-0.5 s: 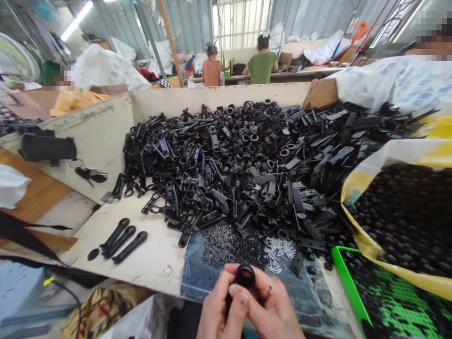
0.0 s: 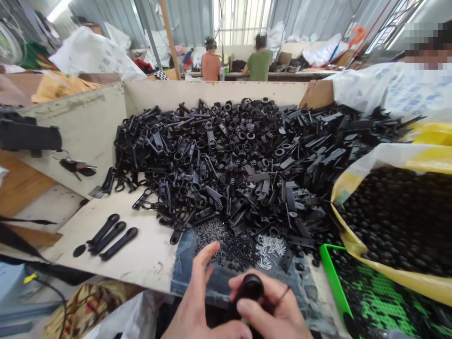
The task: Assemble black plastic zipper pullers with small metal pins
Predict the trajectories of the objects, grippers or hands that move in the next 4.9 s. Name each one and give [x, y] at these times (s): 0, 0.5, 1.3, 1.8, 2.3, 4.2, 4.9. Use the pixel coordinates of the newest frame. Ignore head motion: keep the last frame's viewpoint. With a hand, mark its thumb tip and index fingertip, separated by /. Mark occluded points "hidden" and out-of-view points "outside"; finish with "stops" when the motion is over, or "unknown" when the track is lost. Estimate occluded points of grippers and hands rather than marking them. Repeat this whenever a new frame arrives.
black plastic zipper puller: [246, 296] [240, 329] [229, 286] [231, 284] [241, 296] [128, 250] [138, 237]
thin metal pin tool: [282, 296] [274, 290] [262, 281] [261, 291] [269, 290] hidden hidden
left hand: [247, 323]/[225, 255] outside/[254, 299] [234, 298]/[238, 292] [229, 291]/[239, 293] [237, 325]/[238, 286] [116, 256]/[110, 239] [183, 239]/[197, 241]
right hand: [233, 306]/[227, 294] outside [236, 272]/[225, 267] [238, 277]/[223, 270] [238, 306]/[228, 288] [197, 253]/[197, 257] [203, 246]/[198, 243]

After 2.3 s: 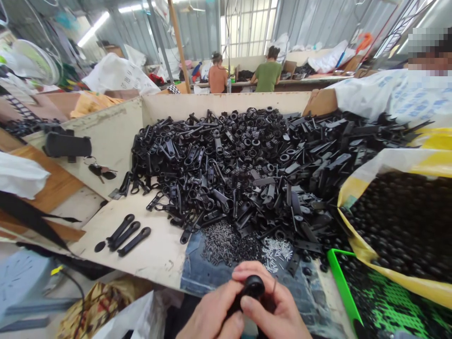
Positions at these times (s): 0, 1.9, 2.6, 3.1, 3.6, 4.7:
black plastic zipper puller: [247, 293] [142, 248] [152, 235] stops
black plastic zipper puller: hidden hidden [207, 240] [220, 271] [228, 280] [234, 278]
thin metal pin tool: [274, 286] hidden hidden [292, 223] hidden [278, 281]
left hand: [244, 318]/[244, 284] [132, 252]/[127, 237] [193, 237]/[205, 241] [226, 249]/[228, 251] [230, 259]/[235, 256] [246, 285]/[250, 272]
right hand: [244, 300]/[235, 284] [206, 250]/[205, 255] [211, 244]/[206, 242] [284, 238]/[283, 240] [281, 240]/[285, 230] [248, 279]/[243, 263]

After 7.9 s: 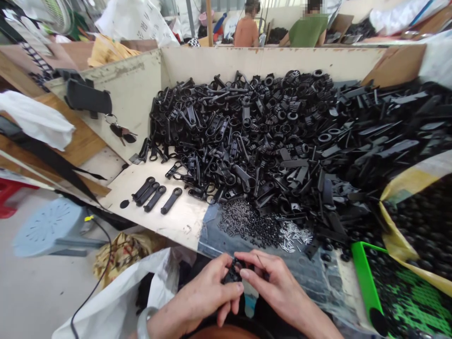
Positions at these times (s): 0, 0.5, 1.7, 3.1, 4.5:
black plastic zipper puller: [232, 274] [221, 244] [226, 250] [239, 266] [243, 249]
thin metal pin tool: [259, 263] [290, 257] [285, 244] [293, 263] hidden
left hand: [242, 288]/[243, 273] [220, 244]/[222, 250] [246, 236]/[239, 244] [258, 249]/[245, 264] [249, 251]/[249, 257]
right hand: [241, 268]/[232, 257] [266, 252]/[261, 254] [260, 239]/[257, 243] [262, 255]/[259, 255] [257, 260]/[247, 252]

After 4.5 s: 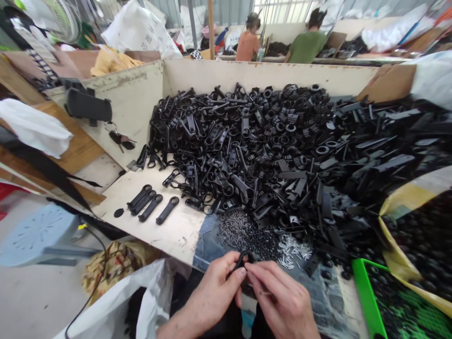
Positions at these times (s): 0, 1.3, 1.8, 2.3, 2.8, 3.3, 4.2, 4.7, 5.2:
black plastic zipper puller: [241, 265] [235, 260] [233, 256] [218, 253] [226, 256] [240, 259] [249, 248] [251, 255] [253, 262]
flat black plastic cover strip: hidden hidden hidden hidden hidden [263, 295] [256, 252] [254, 260] [254, 261]
left hand: [247, 268]/[247, 274] [242, 259]/[242, 265] [242, 257]/[237, 266] [230, 253]/[226, 253] [238, 239]/[233, 243] [242, 248]/[245, 241] [250, 242]/[251, 231] [253, 244]/[255, 238] [258, 252]/[259, 247]
right hand: [255, 277]/[244, 269] [259, 277]/[241, 270] [255, 280]/[239, 265] [282, 234]/[277, 229] [260, 224]/[263, 227] [276, 270]/[273, 287] [269, 277]/[262, 261] [268, 284]/[257, 270] [270, 289]/[257, 276]

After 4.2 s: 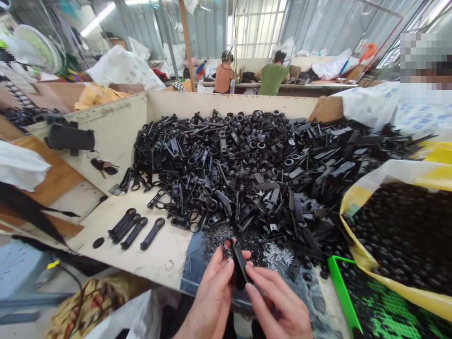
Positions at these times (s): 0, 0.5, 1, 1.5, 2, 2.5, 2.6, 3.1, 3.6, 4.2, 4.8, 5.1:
black plastic zipper puller: [232, 262] [233, 268] [235, 275] [235, 270] [145, 234] [139, 223] [141, 222] [137, 231] stops
black plastic zipper puller: hidden hidden hidden hidden hidden hidden hidden [211, 257] [217, 257] [235, 270] [240, 274] [239, 279]
flat black plastic cover strip: [240, 265] [238, 273] [238, 275] [235, 269] hidden hidden hidden hidden hidden hidden hidden hidden
thin metal pin tool: hidden hidden hidden hidden [266, 265] [230, 199] [248, 198] hidden hidden hidden hidden hidden
left hand: [233, 256]/[235, 245] [235, 257]/[239, 251] [240, 264]/[244, 260] [239, 267]/[242, 261] [144, 241]/[147, 229] [145, 230]/[144, 219] [145, 229]/[142, 212] [223, 242]/[229, 247] [226, 244]/[229, 238] [238, 271]/[241, 264] [242, 278]/[243, 267] [242, 282]/[249, 277]
right hand: [254, 289]/[245, 273] [252, 296]/[240, 283] [255, 302]/[241, 289] [251, 306]/[237, 286] [258, 263]/[248, 256] [240, 200]/[237, 203] [251, 200]/[247, 203] [242, 204]/[239, 203] [244, 207]/[243, 209] [252, 273]/[241, 261] [251, 280]/[243, 266] [248, 287]/[243, 271]

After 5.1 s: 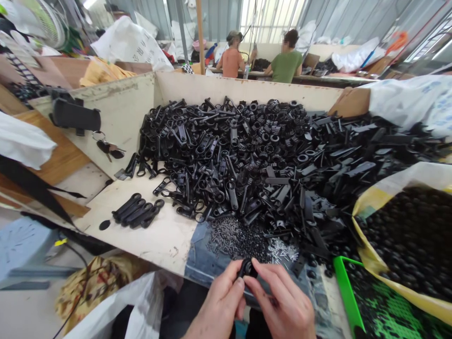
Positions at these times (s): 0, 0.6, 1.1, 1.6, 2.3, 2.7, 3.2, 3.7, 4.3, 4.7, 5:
black plastic zipper puller: [244, 270] [249, 298] [245, 310] [234, 295] [228, 293] [227, 288] [225, 291] [223, 296] [232, 259] [224, 256] [222, 261]
thin metal pin tool: hidden hidden hidden hidden hidden [258, 275] hidden hidden [245, 265] [242, 263] [240, 261]
left hand: [248, 274]/[253, 269] [255, 301]/[265, 306] [261, 307]/[262, 319] [241, 292]/[240, 266] [242, 313]/[244, 291] [240, 304]/[238, 288] [246, 302]/[239, 294] [237, 302]/[236, 302] [225, 261]/[234, 257] [221, 257]/[226, 262] [213, 263]/[221, 266]
right hand: [254, 279]/[250, 264] [258, 307]/[253, 286] [262, 317]/[252, 295] [245, 297]/[234, 285] [248, 291]/[236, 268] [239, 276]/[228, 272] [234, 289]/[225, 277] [233, 297]/[225, 281] [243, 261]/[239, 267] [238, 258]/[237, 264] [236, 257]/[236, 264]

